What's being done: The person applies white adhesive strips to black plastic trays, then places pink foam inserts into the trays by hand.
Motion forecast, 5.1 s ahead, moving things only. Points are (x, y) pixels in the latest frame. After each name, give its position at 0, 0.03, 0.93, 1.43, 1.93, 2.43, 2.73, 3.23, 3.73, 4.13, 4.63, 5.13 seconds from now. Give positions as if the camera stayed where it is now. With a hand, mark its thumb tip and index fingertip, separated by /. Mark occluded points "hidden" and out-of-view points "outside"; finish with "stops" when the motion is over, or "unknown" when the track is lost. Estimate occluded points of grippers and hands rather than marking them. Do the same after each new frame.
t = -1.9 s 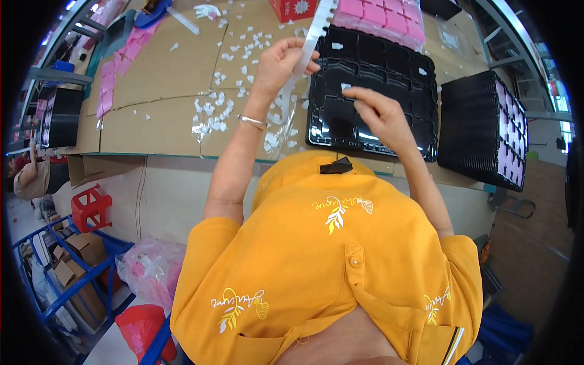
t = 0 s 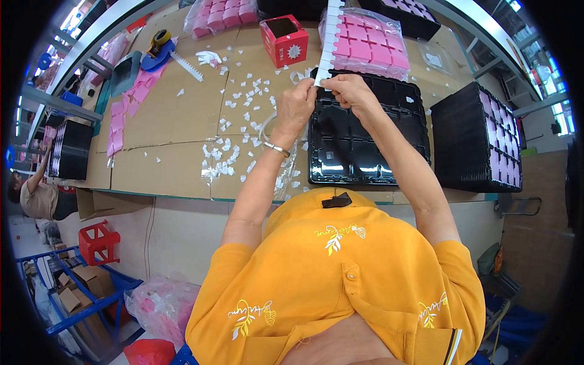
left hand: (314, 85)/(311, 82) (314, 85)/(312, 83) (301, 91)/(297, 83) (404, 170)/(411, 165) (410, 167)/(409, 164) (407, 164)/(403, 161) (407, 162)/(406, 158) (406, 163)/(407, 159) (408, 163)/(411, 165) (403, 160)/(408, 160) (405, 168)/(414, 167) (409, 166)/(407, 164)
right hand: (320, 80)/(327, 87) (323, 81)/(330, 88) (413, 164)/(422, 165) (438, 171)/(442, 178) (428, 176)/(430, 181) (425, 181)/(427, 185) (424, 182)/(425, 187) stops

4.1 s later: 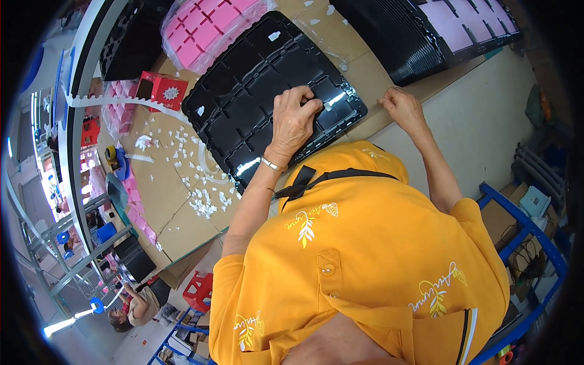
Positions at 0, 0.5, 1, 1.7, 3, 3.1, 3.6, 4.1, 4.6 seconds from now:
left hand: (316, 109)/(320, 106) (326, 115)/(336, 105) (334, 105)/(330, 104) (335, 104)/(324, 104) (290, 99)/(288, 99) (267, 74)/(267, 75) (281, 43)/(281, 41) (278, 36)/(274, 36) (268, 42)/(265, 45)

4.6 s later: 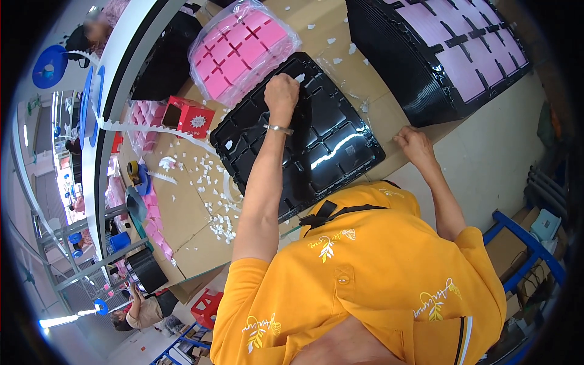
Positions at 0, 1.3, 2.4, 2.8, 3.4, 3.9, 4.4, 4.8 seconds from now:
left hand: (293, 81)/(290, 83) (201, 187)/(196, 183) (231, 139)/(229, 141) (228, 142)/(228, 144) (233, 146)/(234, 143) (231, 140)/(229, 143) (207, 164)/(208, 166) (211, 154)/(209, 147)
right hand: (397, 138)/(403, 138) (393, 131)/(398, 130) (395, 134)/(398, 132) (394, 134)/(399, 135) (393, 133)/(397, 133) (393, 135)/(397, 136) (393, 135)/(398, 135) (375, 101)/(377, 99)

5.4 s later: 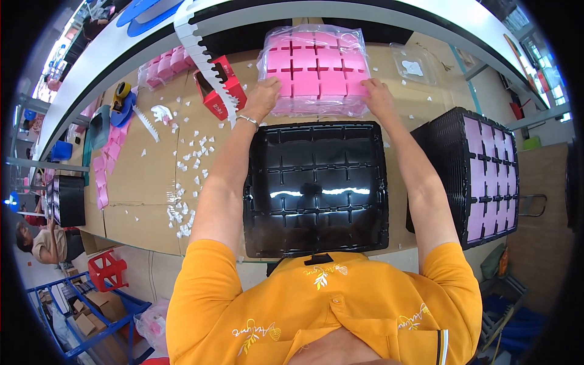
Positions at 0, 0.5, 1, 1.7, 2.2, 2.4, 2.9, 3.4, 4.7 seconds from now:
pink foam insert sheet: (317, 66) (316, 68) (315, 62) (316, 153) (316, 191) (316, 195) (317, 198) (317, 201) (315, 187)
left hand: (278, 93)/(280, 86) (275, 96)/(275, 83) (289, 90)/(277, 67) (245, 179)/(251, 172) (248, 229)/(254, 224) (250, 237)/(256, 232) (253, 242)/(260, 237) (268, 257)/(263, 249) (259, 153)/(264, 147)
right hand: (366, 93)/(366, 84) (367, 83)/(365, 80) (364, 53)/(365, 52) (384, 177)/(383, 172) (377, 224)/(375, 220) (377, 230)/(375, 226) (376, 237)/(373, 234) (377, 241)/(383, 237) (363, 141)/(359, 137)

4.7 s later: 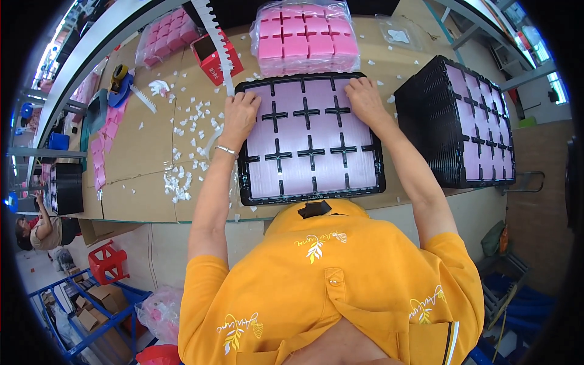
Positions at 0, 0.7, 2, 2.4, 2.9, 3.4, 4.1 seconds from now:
white adhesive tab strip: (222, 53) (222, 53) (222, 53) (222, 53) (242, 41) (237, 59) (220, 62)
black plastic tray: (309, 137) (310, 134) (483, 121) stops
pink foam insert sheet: (308, 135) (309, 132) (484, 121) stops
small white adhesive tab: hidden hidden hidden hidden hidden (246, 90) (260, 100)
left hand: (253, 106)/(258, 101) (235, 137)/(238, 139) (439, 113)/(434, 109) (312, 80)/(300, 74) (242, 82)/(241, 79) (245, 97)/(246, 95) (221, 93)/(223, 89)
right hand: (352, 93)/(348, 90) (381, 131)/(378, 129) (510, 134)/(511, 137) (518, 120)/(516, 113) (304, 89)/(302, 81) (249, 88)/(255, 87) (259, 98)/(264, 96)

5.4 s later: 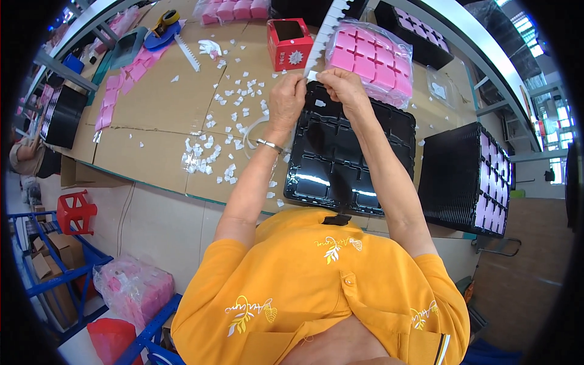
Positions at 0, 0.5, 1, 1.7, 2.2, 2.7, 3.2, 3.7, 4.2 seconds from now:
white adhesive tab strip: (318, 47) (313, 44) (324, 49) (314, 53) (284, 125) (300, 57) (314, 39) (329, 44) (334, 73)
small white adhesive tab: (312, 75) (403, 128) stops
small white adhesive tab: hidden hidden hidden (316, 76) (306, 177) stops
small white adhesive tab: hidden hidden hidden hidden hidden hidden hidden (317, 62) (401, 189)
left hand: (302, 79)/(300, 78) (294, 71)/(297, 69) (306, 77)/(311, 76) (301, 76)/(302, 75) (295, 65)/(298, 65) (298, 69)/(305, 70) (302, 72)/(305, 69) (302, 71)/(302, 67) (261, 80)/(254, 70)
right hand: (320, 75)/(322, 79) (406, 128)/(406, 130) (382, 102)/(385, 99) (321, 76)/(324, 81) (309, 176)/(315, 176) (325, 134)/(330, 129) (311, 56)/(314, 61) (322, 61)/(327, 71) (404, 187)/(404, 188)

